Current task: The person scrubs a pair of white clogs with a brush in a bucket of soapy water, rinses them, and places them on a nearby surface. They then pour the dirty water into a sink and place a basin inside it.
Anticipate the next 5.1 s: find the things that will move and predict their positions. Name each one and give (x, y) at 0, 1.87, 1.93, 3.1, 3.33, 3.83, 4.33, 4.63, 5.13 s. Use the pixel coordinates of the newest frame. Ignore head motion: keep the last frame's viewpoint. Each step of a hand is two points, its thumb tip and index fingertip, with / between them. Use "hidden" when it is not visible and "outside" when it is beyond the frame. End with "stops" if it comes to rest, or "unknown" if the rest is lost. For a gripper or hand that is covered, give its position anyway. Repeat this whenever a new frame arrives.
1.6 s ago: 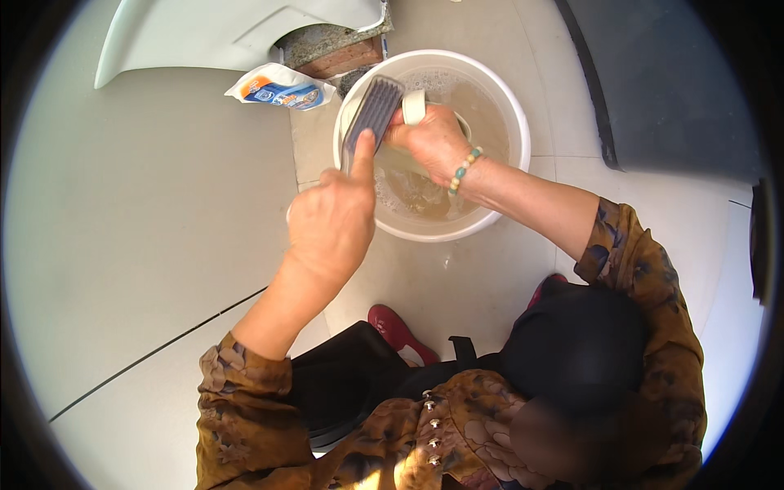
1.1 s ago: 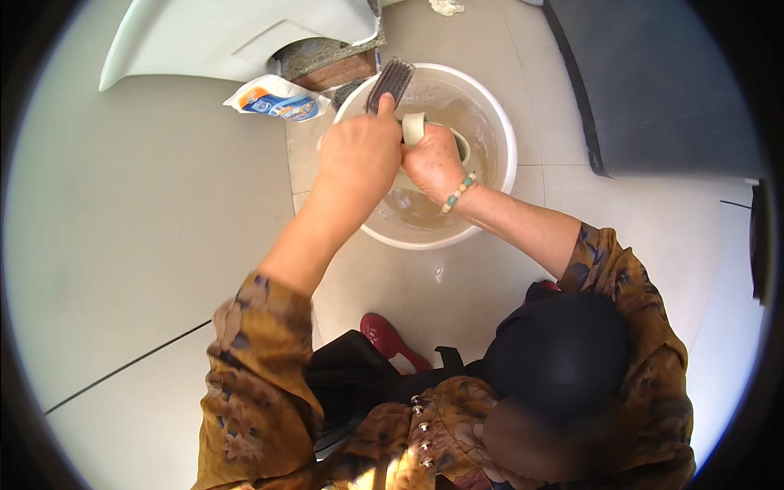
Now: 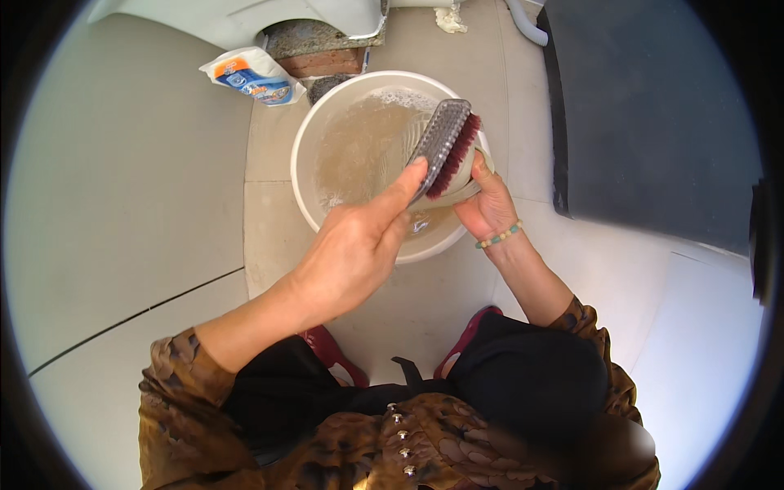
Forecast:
cream-white clog: (458, 171) (446, 147) (443, 148) (367, 199) (356, 190) (347, 199) (351, 200) (356, 194) (363, 188)
scrub brush with red bristles: (441, 149) hidden hidden (306, 245) stops
left hand: (388, 210)/(406, 162) (334, 175)/(354, 146) (337, 182)/(348, 144) (289, 125)/(315, 95) (271, 126)/(297, 92) (258, 156)/(287, 107) (263, 161)/(299, 113) (285, 166)/(318, 114) (269, 109)/(297, 117)
right hand: (483, 154)/(457, 138) (550, 142)/(509, 116) (542, 138)/(501, 116) (406, 294)/(403, 208) (407, 289)/(397, 204) (397, 256)/(410, 163) (407, 235)/(412, 162) (422, 228)/(411, 159) (407, 233)/(407, 156)

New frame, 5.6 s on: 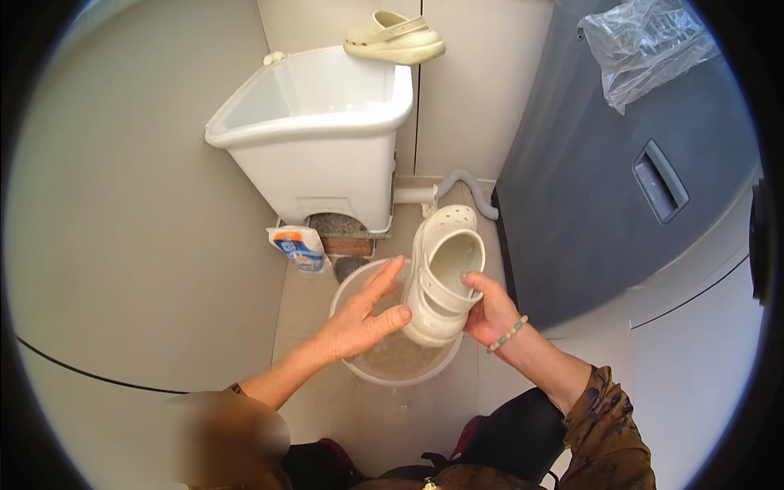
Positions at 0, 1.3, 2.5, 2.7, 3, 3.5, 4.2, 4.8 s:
cream-white clog: (443, 274) (483, 260) (477, 259) (480, 261) (481, 260) (484, 259) (478, 261) (477, 281)
scrub brush with red bristles: hidden (373, 357) (375, 357) (395, 334) (398, 303) (420, 311) (347, 259) (336, 225)
left hand: (408, 313)/(395, 258) (340, 371)/(361, 360) (353, 367)/(362, 359) (365, 354)/(374, 339) (358, 328)/(367, 317) (381, 336)/(393, 337) (338, 286)/(341, 296) (343, 244)/(330, 228)
right hand: (465, 275)/(448, 272) (505, 243)/(496, 230) (494, 248)/(489, 244) (496, 252)/(491, 249) (497, 254)/(493, 248) (500, 255)/(497, 250) (493, 257)/(488, 253) (493, 272)/(488, 272)

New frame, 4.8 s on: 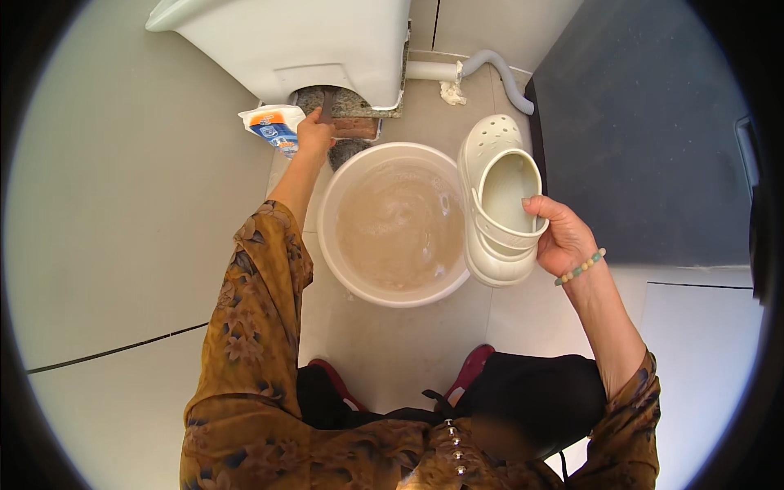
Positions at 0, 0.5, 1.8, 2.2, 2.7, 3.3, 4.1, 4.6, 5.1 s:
cream-white clog: (501, 200) (475, 228) (286, 249) (287, 250) (289, 237) stops
round white plastic basin: (399, 224) (399, 224) (409, 219) (410, 220) (414, 230) (410, 231) (410, 238) (435, 334) (458, 411)
left hand: (335, 127)/(320, 107) (362, 163)/(340, 132) (272, 281)/(260, 254) (275, 286)/(275, 263) (339, 236)/(326, 203) (328, 219)/(315, 198) (334, 216)/(322, 197) (331, 320)/(316, 285) (291, 440)/(261, 385)
right hand: (527, 200)/(518, 194) (498, 220)/(485, 223) (480, 224)/(494, 207) (480, 225)/(479, 212) (487, 213)/(489, 196) (493, 212)/(492, 199) (491, 225)/(494, 227) (549, 314)/(549, 310) (617, 379)/(614, 370)

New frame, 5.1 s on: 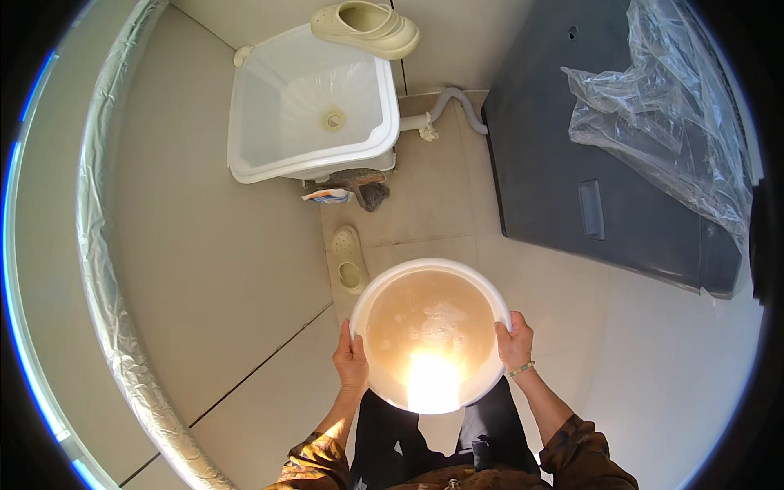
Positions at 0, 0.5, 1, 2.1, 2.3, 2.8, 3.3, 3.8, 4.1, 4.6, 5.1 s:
round white plastic basin: (430, 336) (357, 312) (301, 212) (271, 143) (268, 139) (275, 230) (318, 282) (325, 309) (332, 317) stops
left hand: (358, 336)/(347, 321) (261, 312)/(254, 293) (218, 226)/(214, 210) (179, 100)/(190, 100) (181, 79)/(193, 84) (143, 141)/(175, 146) (246, 336)/(250, 338) (275, 374)/(279, 366) (281, 385)/(283, 374) (288, 384)/(290, 372) (288, 378)/(292, 365)
right hand: (498, 323)/(500, 319) (458, 288)/(459, 281) (385, 151)/(384, 152) (353, 142)/(349, 152) (335, 177)/(331, 205) (384, 248)/(378, 253) (401, 223)/(395, 207) (376, 120)/(417, 105) (387, 137)/(409, 134) (391, 139)/(400, 139) (393, 139)/(403, 138)

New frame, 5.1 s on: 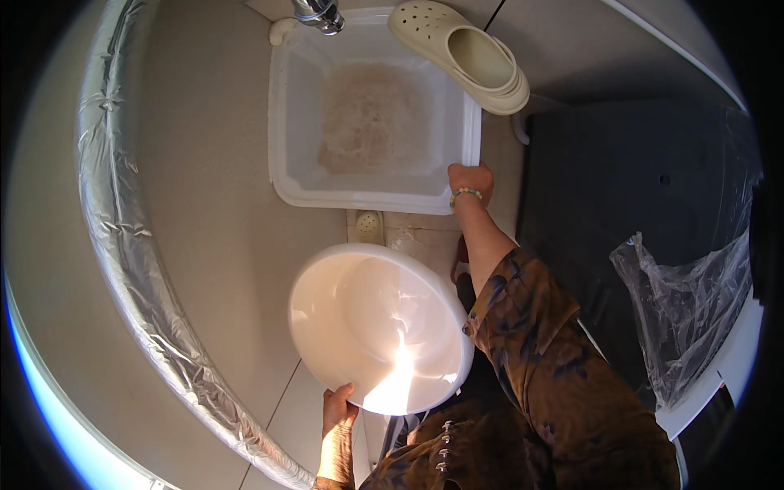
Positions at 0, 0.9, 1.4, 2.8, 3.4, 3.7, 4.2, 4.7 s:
round white plastic basin: (381, 330) (384, 322) (367, 299) (354, 117) (358, 115) (366, 114) stops
left hand: (352, 386)/(348, 370) (353, 379)/(351, 364) (326, 356)/(322, 337) (311, 186)/(310, 185) (326, 164)/(321, 164) (330, 156)/(326, 158) (335, 170)/(305, 158) (371, 194)/(332, 167)

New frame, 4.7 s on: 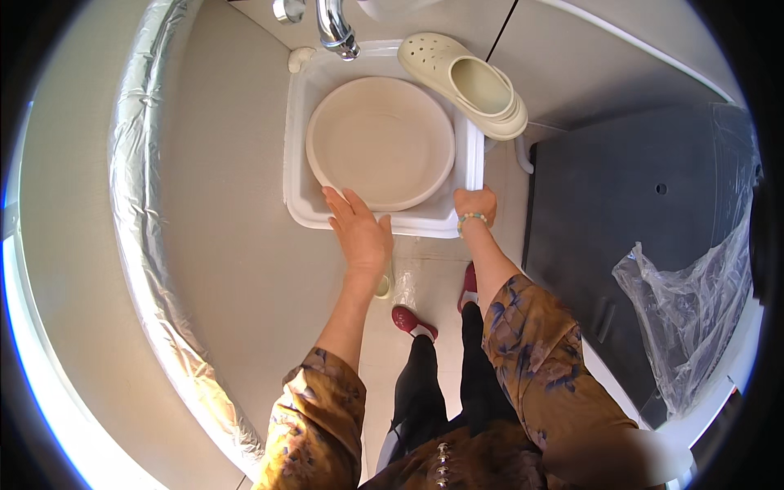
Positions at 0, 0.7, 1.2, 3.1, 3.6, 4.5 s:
bundle of black and floral clothes: hidden hidden hidden (331, 144) (391, 141) (386, 148)
left hand: (382, 217)/(346, 190) (387, 357)/(371, 331) unknown
right hand: (465, 194)/(469, 190) (580, 390)/(600, 343) unknown

